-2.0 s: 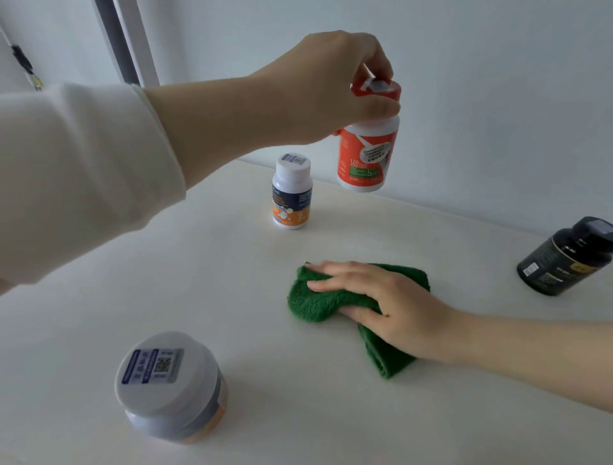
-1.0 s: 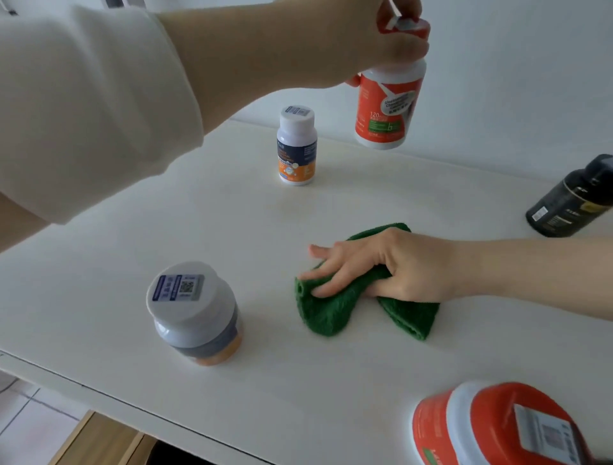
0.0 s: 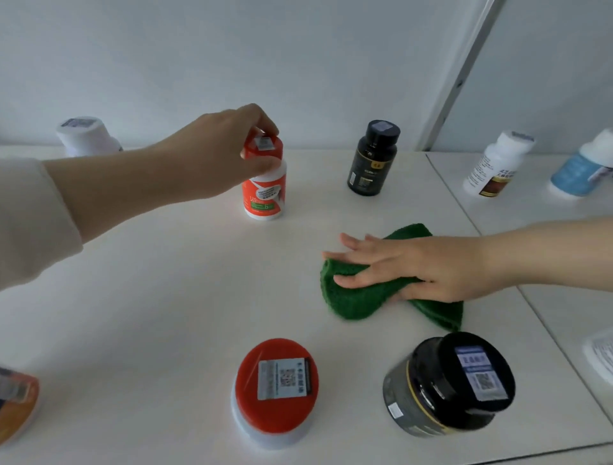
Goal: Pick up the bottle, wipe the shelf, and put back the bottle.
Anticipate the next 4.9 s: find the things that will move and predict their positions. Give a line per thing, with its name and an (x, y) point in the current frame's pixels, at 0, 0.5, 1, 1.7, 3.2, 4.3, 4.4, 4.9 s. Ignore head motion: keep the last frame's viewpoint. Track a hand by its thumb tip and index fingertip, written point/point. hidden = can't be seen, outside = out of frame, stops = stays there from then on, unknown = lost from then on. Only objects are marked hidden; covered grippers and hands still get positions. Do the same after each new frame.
green cleaning cloth: (388, 280) (479, 212) (456, 260) (372, 175) (461, 274) (434, 246) (440, 251) outside
red and white bottle with red cap: (263, 178) (279, 185) stops
black bottle with gold-striped label: (374, 158) (374, 158) (369, 108) (348, 74) (372, 155) (380, 176) stops
black bottle with gold-striped label: (445, 385) (445, 385) (445, 385) (445, 385) (445, 385) (445, 385) (444, 386) (495, 405)
left hand: (276, 161)/(275, 136) (414, 143)/(408, 94) (403, 85)/(396, 60) (376, 33)/(368, 4) (393, 138)/(393, 107) (608, 404)/(526, 304) (534, 407)/(502, 324) outside/(564, 308)
right hand: (379, 300)/(328, 267) (452, 203)/(423, 171) (437, 258)/(401, 233) (360, 167)/(339, 155) (452, 283)/(416, 262) (446, 243)/(402, 213) (451, 251)/(406, 215) (524, 444)/(497, 445)

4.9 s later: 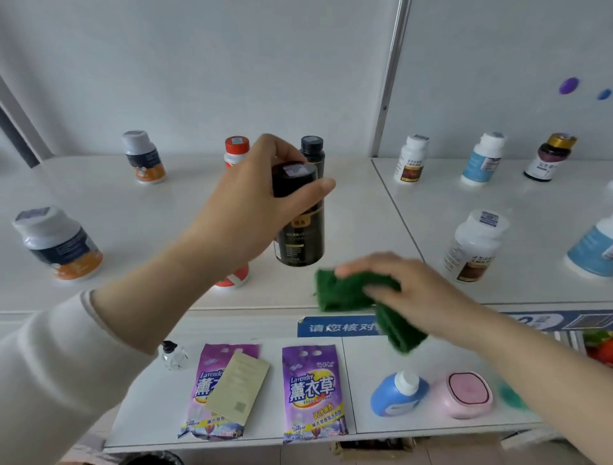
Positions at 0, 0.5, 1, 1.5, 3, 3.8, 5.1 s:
green cleaning cloth: (372, 303) (309, 253) (373, 226) (358, 230) (546, 321) (479, 366) (484, 261)
black bottle with gold-striped label: (298, 215) (252, 172) (256, 181) (284, 187) (327, 238) (333, 243) (325, 235)
white bottle with brown and gold label: (476, 246) (476, 246) (476, 246) (476, 246) (476, 246) (476, 246) (438, 197)
left hand: (332, 179)/(306, 161) (273, 114)/(244, 107) (285, 124)/(252, 115) (313, 143)/(286, 130) (354, 219)/(339, 198) (361, 225)/(340, 203) (458, 171)/(435, 159)
right hand: (358, 282)/(328, 266) (294, 246)/(272, 232) (357, 212)/(351, 193) (356, 210)/(343, 197) (550, 294)/(528, 273) (448, 325)/(432, 320) (458, 242)/(437, 225)

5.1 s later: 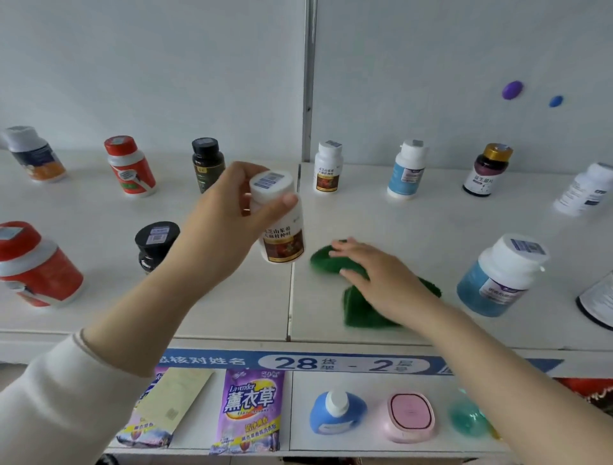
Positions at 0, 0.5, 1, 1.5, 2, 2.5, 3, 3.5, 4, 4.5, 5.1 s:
green cleaning cloth: (366, 288) (340, 327) (368, 354) (433, 255) (396, 175) (359, 218) (338, 189) (324, 191) (301, 187) (304, 176) (298, 181)
white bottle with brown and gold label: (278, 217) (276, 219) (300, 216) (335, 266) (349, 268) stops
white bottle with brown and gold label: (328, 167) (328, 167) (328, 167) (328, 167) (328, 167) (322, 164) (283, 115) (277, 106) (260, 90) (269, 97) (283, 111)
left hand: (291, 189)/(273, 173) (294, 191)/(276, 177) (317, 185)/(297, 169) (362, 250)/(343, 225) (347, 134)/(331, 111) (331, 146)/(334, 134) (289, 90)/(292, 78) (283, 82)/(284, 69) (262, 63)/(261, 53) (271, 69)/(271, 57) (288, 86)/(289, 75)
right hand: (338, 265)/(323, 244) (301, 315)/(273, 291) (319, 336)/(294, 315) (448, 214)/(425, 208) (413, 139)/(399, 139) (355, 185)/(362, 176) (317, 166)/(321, 162) (312, 168)/(310, 159) (279, 182)/(267, 171) (287, 158)/(285, 150) (279, 167)/(276, 155)

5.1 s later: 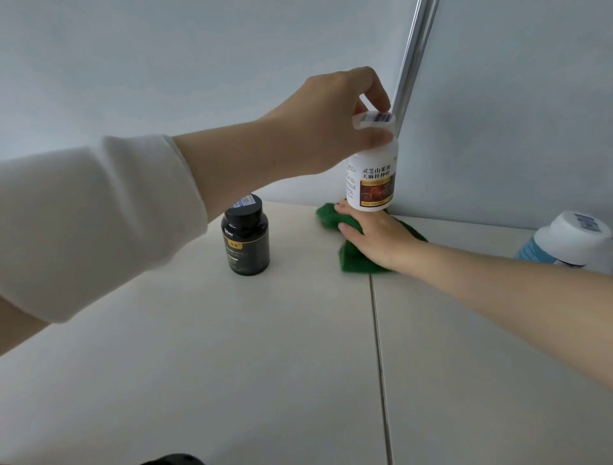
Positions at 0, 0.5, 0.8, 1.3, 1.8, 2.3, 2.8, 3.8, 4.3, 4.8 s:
green cleaning cloth: (362, 242) (402, 379) (441, 276) (514, 351) (522, 366) (529, 403) outside outside hidden hidden
white bottle with brown and gold label: (372, 162) (394, 159) (403, 208) (425, 267) (435, 276) (446, 285) stops
left hand: (391, 125)/(388, 105) (417, 111)/(411, 82) (427, 175)/(423, 143) (449, 247)/(448, 220) unknown
right hand: (338, 222)/(333, 201) (379, 395)/(337, 358) (409, 270)/(394, 238) (476, 356)/(443, 305) (470, 341)/(458, 289) (467, 378)/(446, 325) outside outside unknown

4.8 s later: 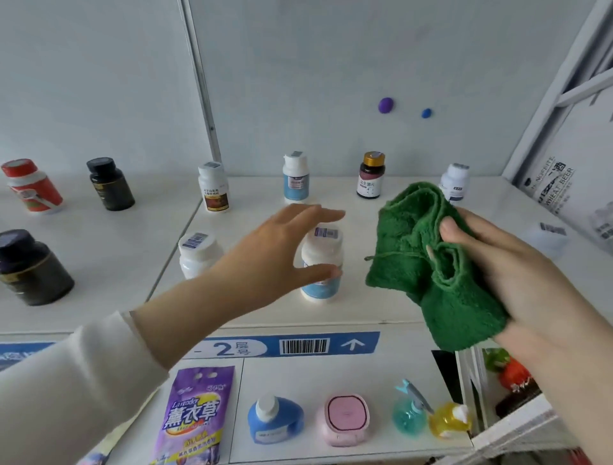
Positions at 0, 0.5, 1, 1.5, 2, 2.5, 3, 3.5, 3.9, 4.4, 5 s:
green cleaning cloth: (431, 261) (357, 215) (329, 239) (337, 229) (359, 263) (362, 337) (404, 207) (367, 170) (314, 227) (311, 193) (292, 195)
white bottle with light blue label: (322, 263) (261, 181) (252, 155) (259, 164) (289, 179) (303, 220) (319, 263) (328, 267) stops
white bottle with light blue label: (296, 176) (296, 176) (296, 176) (296, 176) (296, 176) (296, 176) (296, 176) (296, 176) (295, 178) (267, 130) (270, 133)
left hand: (343, 270)/(352, 205) (283, 171)/(282, 144) (265, 139)/(271, 121) (271, 150)/(281, 128) (311, 169)/(310, 142) (322, 211)/(324, 180) (335, 261)/(341, 224) (299, 152)/(296, 128) (299, 168)/(308, 154) (273, 118)/(277, 101) (275, 119)/(280, 104)
right hand: (443, 228)/(413, 205) (362, 179)/(355, 172) (302, 222)/(294, 211) (311, 210)/(311, 201) (325, 240)/(320, 226) (325, 308)/(312, 306) (384, 158)/(385, 172) (343, 141)/(335, 154) (306, 231)/(281, 218) (299, 181)/(291, 172) (278, 185)/(274, 178)

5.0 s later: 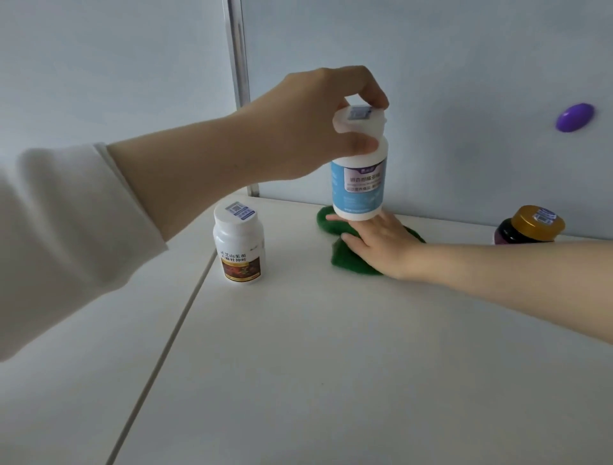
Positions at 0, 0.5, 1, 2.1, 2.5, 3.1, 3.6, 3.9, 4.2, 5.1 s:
green cleaning cloth: (359, 244) (354, 299) (381, 436) (415, 339) (449, 452) (491, 396) (565, 434) (598, 447) (557, 366) (540, 338)
white bottle with light blue label: (359, 164) (349, 163) (366, 193) (374, 235) (389, 226) stops
dark bottle with gold cap: (529, 227) (529, 227) (529, 227) (529, 227) (529, 227) (529, 227) (529, 227) (529, 227) (516, 245) (509, 176)
left hand: (377, 137)/(388, 104) (367, 134)/(376, 102) (386, 162)/(398, 124) (392, 218)/(400, 188) (420, 222)/(426, 164) unknown
right hand: (341, 227)/(333, 210) (327, 297)/(300, 276) (380, 456)/(328, 430) (391, 348)/(360, 306) outside/(398, 438) (473, 412)/(416, 368) (566, 464)/(492, 400) outside/(525, 410) (539, 364)/(493, 318) (523, 334)/(478, 298)

